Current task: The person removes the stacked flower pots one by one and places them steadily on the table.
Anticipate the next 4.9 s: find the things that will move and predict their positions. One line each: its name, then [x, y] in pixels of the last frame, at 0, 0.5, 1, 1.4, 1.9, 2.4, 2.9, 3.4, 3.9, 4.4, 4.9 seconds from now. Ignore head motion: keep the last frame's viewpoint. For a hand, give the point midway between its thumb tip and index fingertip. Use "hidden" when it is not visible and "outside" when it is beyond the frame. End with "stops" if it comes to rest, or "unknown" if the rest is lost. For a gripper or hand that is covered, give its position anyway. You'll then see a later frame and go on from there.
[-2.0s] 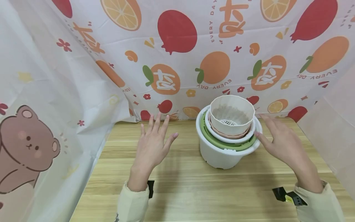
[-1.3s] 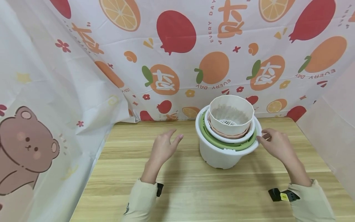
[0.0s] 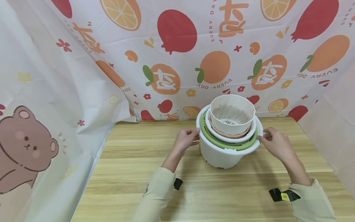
cream faceted flower pot: [232, 114] [232, 114] [232, 114] [232, 114] [232, 114] [233, 114] [232, 114] [233, 115] [234, 115] [236, 112] [240, 107]
right hand: [253, 135] [252, 135] [252, 133] [253, 122] [249, 111] [244, 107] [242, 109] [243, 110] [244, 109] [248, 106] [255, 98]

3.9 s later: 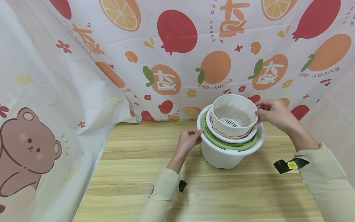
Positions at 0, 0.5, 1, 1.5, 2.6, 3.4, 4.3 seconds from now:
cream faceted flower pot: [235, 115] [237, 113] [241, 107] [249, 99] [274, 95] [286, 99] [288, 112]
right hand: [245, 109] [249, 106] [256, 98] [268, 92] [296, 90] [307, 94] [303, 111]

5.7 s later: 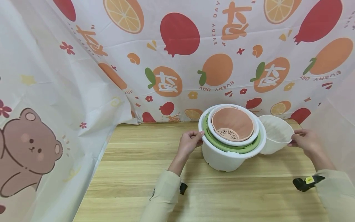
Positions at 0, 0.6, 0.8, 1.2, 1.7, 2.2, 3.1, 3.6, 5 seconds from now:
cream faceted flower pot: hidden [270, 135] [270, 136] [270, 135] [269, 133] [269, 130] [264, 122] stops

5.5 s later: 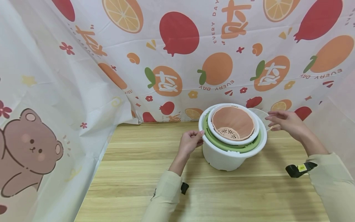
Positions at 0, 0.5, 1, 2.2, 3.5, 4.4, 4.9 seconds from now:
right hand: [260, 115] [253, 114] [247, 113] [237, 115] [239, 119] stops

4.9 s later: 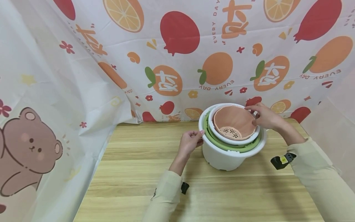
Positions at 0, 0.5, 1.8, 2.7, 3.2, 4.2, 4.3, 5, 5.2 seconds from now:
peach faceted flower pot: [235, 123] [235, 122] [236, 122] [237, 121] [237, 120] [240, 118] [240, 117] [243, 115] [245, 112]
right hand: [240, 117] [241, 115] [242, 114] [242, 114] [244, 112] [248, 108] [249, 107] [253, 102] [256, 100]

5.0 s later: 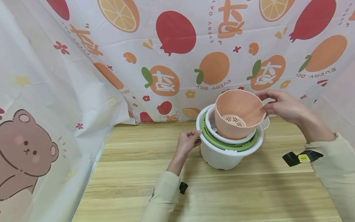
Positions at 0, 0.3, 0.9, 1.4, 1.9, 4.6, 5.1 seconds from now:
peach faceted flower pot: [240, 114] [242, 112] [251, 106] [261, 103] [271, 105] hidden hidden
right hand: [250, 102] [253, 99] [263, 94] [275, 93] [286, 95] unknown

